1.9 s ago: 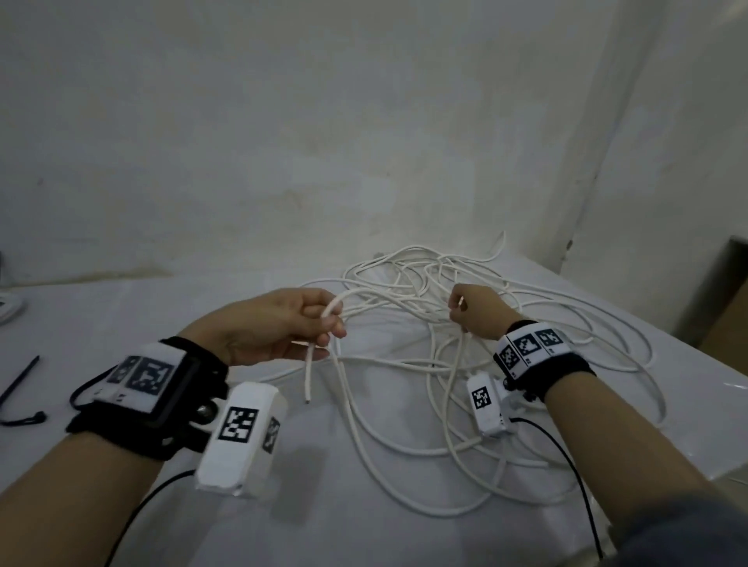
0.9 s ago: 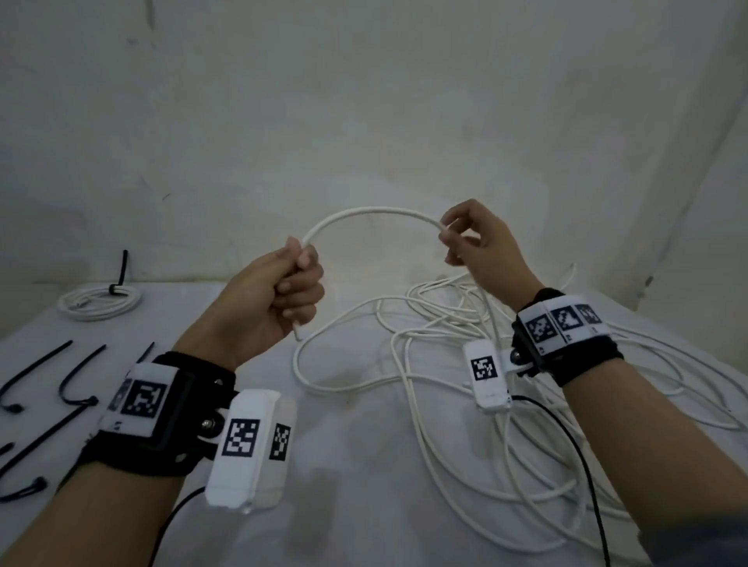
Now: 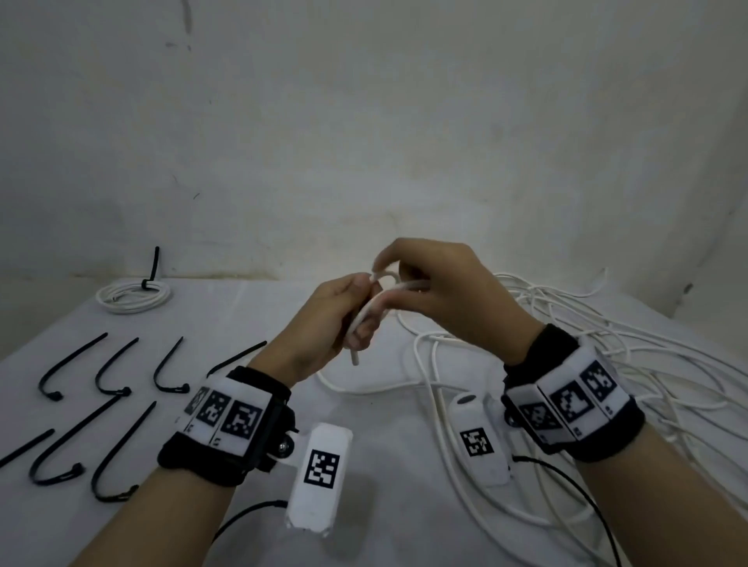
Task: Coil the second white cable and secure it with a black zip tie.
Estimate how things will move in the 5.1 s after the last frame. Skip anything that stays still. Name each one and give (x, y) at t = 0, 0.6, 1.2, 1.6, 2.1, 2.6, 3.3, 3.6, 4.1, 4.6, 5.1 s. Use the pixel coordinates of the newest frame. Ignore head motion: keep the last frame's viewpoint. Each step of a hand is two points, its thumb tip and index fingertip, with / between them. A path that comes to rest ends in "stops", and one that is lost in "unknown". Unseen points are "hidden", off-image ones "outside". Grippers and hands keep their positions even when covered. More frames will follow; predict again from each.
white cable: (379, 298) (380, 299) (313, 269) (339, 303) (368, 334) (348, 319) (320, 294) (307, 301) (363, 339) (366, 330) (340, 312)
left hand: (367, 273)/(375, 310) (344, 261)/(345, 297) (255, 248)/(266, 275) (306, 262)/(318, 290) (355, 287)/(363, 321) (334, 286)/(329, 306) (279, 266)/(275, 297) (268, 264)/(269, 295) (355, 291)/(359, 321) (334, 277)/(346, 310) (300, 271)/(308, 300)
right hand: (370, 295)/(377, 272) (388, 252)/(393, 280) (427, 334)/(419, 329) (382, 355)/(367, 362) (363, 305)/(385, 302) (477, 336)/(481, 341) (471, 274)/(468, 274) (422, 332)/(415, 338) (344, 332)/(356, 307) (399, 266)/(397, 271) (451, 245)/(448, 243)

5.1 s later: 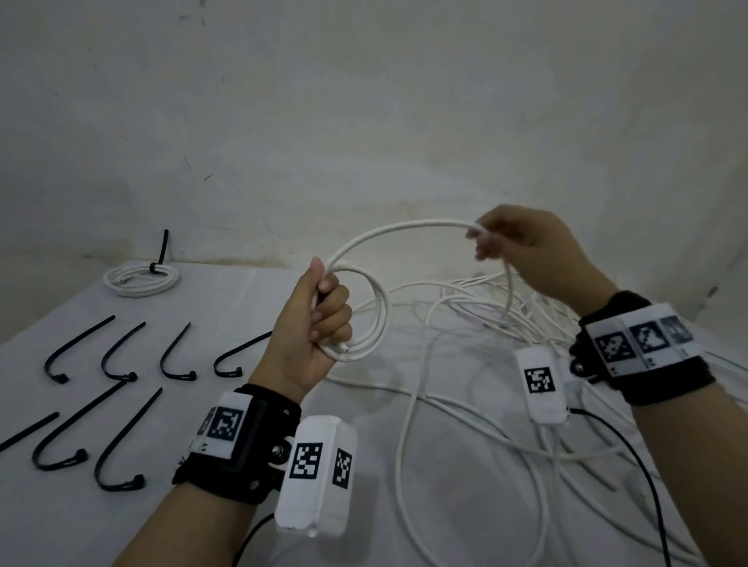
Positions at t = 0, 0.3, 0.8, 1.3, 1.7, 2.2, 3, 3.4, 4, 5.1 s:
white cable: (355, 304) (331, 290) (312, 283) (360, 308) (372, 326) (367, 317) (372, 316) (328, 285) (316, 283) (379, 330)
left hand: (315, 260)/(323, 291) (278, 246)/(293, 279) (257, 246)/(276, 272) (338, 257)/(359, 301) (340, 265)/(361, 307) (361, 294)/(358, 301) (359, 268)/(355, 298) (288, 247)/(290, 278) (279, 248)/(287, 279) (363, 276)/(345, 307)
right hand: (475, 237)/(473, 235) (465, 261)/(454, 247) (438, 331)/(393, 328) (373, 342)/(354, 354) (369, 280)/(361, 264) (393, 295)/(364, 270) (378, 264)/(364, 274) (471, 279)/(460, 282) (443, 342)/(415, 342) (403, 265)/(400, 269)

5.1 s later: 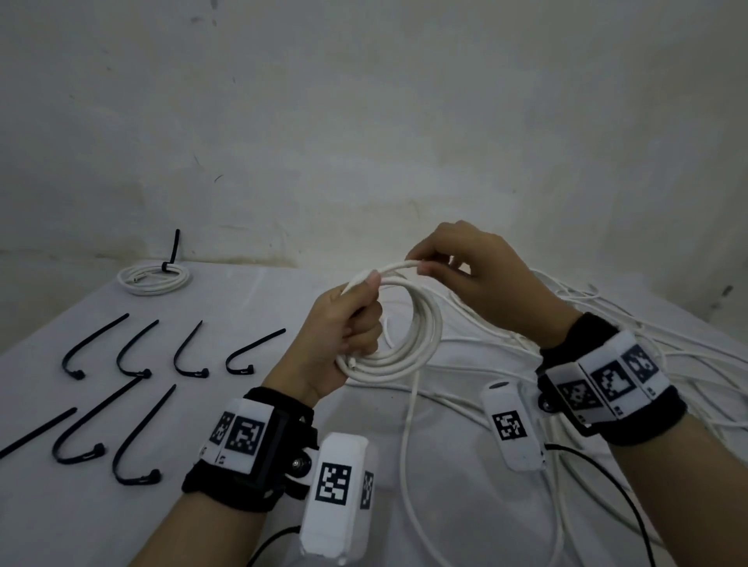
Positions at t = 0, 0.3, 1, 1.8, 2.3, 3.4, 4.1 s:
white cable: (392, 327) (392, 323) (378, 304) (377, 308) (372, 317) (371, 344) (369, 351)
black zip tie: (133, 436) (133, 436) (133, 436) (133, 436) (133, 436) (255, 358) (351, 356)
left hand: (376, 274)/(357, 304) (361, 264)/(359, 302) (341, 252)/(337, 294) (358, 262)/(363, 266) (358, 274)/(367, 282) (274, 350)/(280, 358) (362, 335)/(359, 346)
right hand: (415, 262)/(412, 266) (429, 272)/(440, 285) (410, 264)/(392, 273) (394, 266)/(388, 276) (404, 255)/(393, 304) (398, 291)/(395, 331) (385, 293)/(361, 324)

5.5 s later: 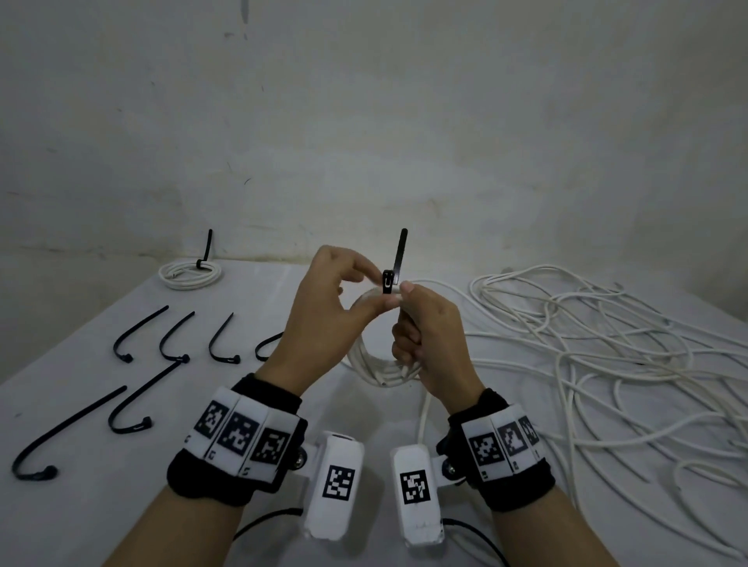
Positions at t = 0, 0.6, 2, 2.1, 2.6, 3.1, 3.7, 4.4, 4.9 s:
white cable: (385, 348) (390, 347) (386, 347) (385, 347) (382, 351) (377, 348) (372, 351) (362, 331) (356, 288)
black zip tie: (394, 271) (395, 269) (385, 296) (384, 296) (385, 300) (379, 303) (374, 290) (348, 261) (357, 224)
left hand: (402, 295)/(382, 275) (399, 294)/(387, 303) (386, 293)/(379, 284) (385, 293)/(377, 285) (389, 294)/(380, 290) (389, 297)/(382, 284) (381, 294)/(375, 288) (350, 275)/(347, 269) (330, 277)/(336, 260)
right hand: (399, 280)/(402, 314) (397, 278)/(396, 269) (396, 285)/(390, 281) (395, 288)/(390, 283) (396, 284)/(387, 283) (387, 280)/(389, 284) (377, 278)/(383, 281) (360, 287)/(358, 291) (365, 241)/(358, 263)

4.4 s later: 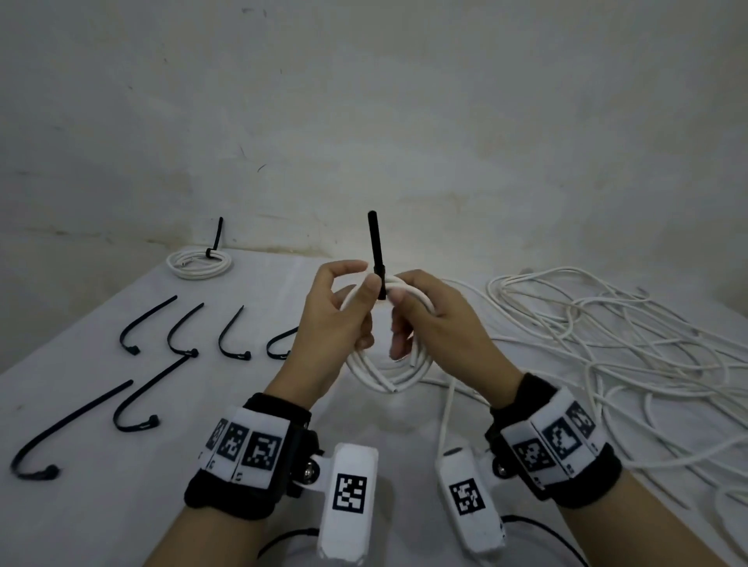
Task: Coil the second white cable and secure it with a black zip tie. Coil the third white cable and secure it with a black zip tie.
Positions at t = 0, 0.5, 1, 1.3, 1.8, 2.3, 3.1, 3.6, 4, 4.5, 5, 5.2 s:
white cable: (388, 336) (380, 288) (283, 252) (268, 271) (263, 262) stops
black zip tie: (378, 260) (386, 219) (285, 219) (272, 246) (273, 240) stops
white cable: hidden hidden hidden hidden hidden hidden (486, 291) (523, 317) (552, 274) (515, 273) (484, 207) (444, 206)
loose white cable: hidden hidden hidden hidden hidden hidden (498, 411) (479, 415) (422, 408) (438, 448) stops
left hand: (377, 274)/(371, 267) (351, 274)/(358, 257) (262, 258)/(264, 246) (253, 262)/(248, 265) (291, 268)/(249, 261) (323, 243)/(326, 238) (445, 283)/(450, 308) (488, 329)/(490, 320) (437, 347)/(441, 334) (479, 256)/(488, 289) (418, 202)/(406, 234) (371, 175)/(376, 198)
right hand: (387, 288)/(382, 292) (392, 238)/(382, 260) (387, 317)/(382, 315) (385, 333)/(377, 331) (386, 328)/(382, 328) (429, 323)/(420, 318) (511, 328)/(511, 330) (518, 318)/(518, 321) (589, 285)/(584, 292) (536, 285)/(534, 288) (544, 263)/(550, 254) (514, 321)/(496, 297)

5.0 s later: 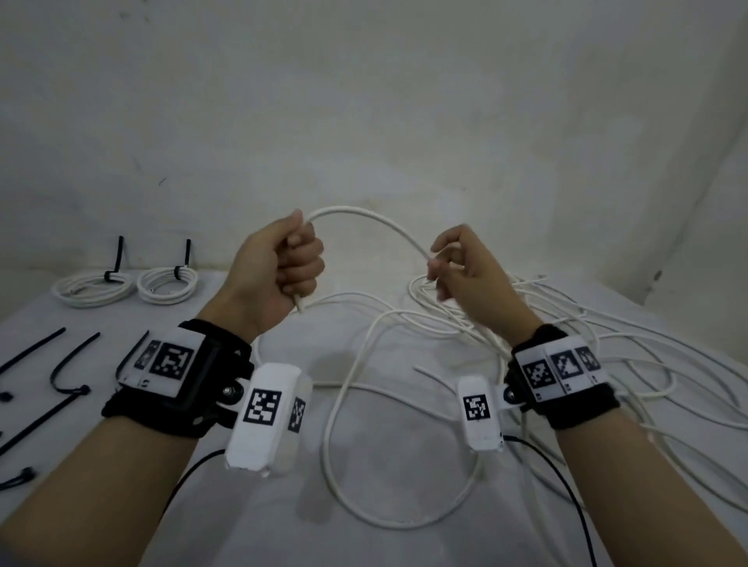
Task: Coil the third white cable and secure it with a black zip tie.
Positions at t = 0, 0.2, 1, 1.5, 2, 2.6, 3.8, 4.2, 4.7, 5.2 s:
white cable: (368, 214) (334, 215) (344, 279) (344, 291) (308, 258) (272, 233) (340, 291) (342, 286) (318, 268) (276, 242)
left hand: (303, 213)/(290, 244) (257, 188)/(259, 211) (326, 244)/(337, 272) (319, 252)/(328, 288) (280, 228)/(278, 257) (223, 212)/(222, 236) (321, 257)/(325, 280) (319, 239)/(312, 277) (281, 238)/(271, 263) (225, 212)/(224, 240)
right hand: (433, 262)/(435, 253) (414, 317)/(394, 297) (350, 276)/(339, 282) (354, 250)/(356, 248) (399, 255)/(395, 263) (432, 259)/(424, 250) (349, 245)/(338, 239) (363, 257)/(341, 255) (399, 245)/(399, 245) (400, 246)/(401, 239)

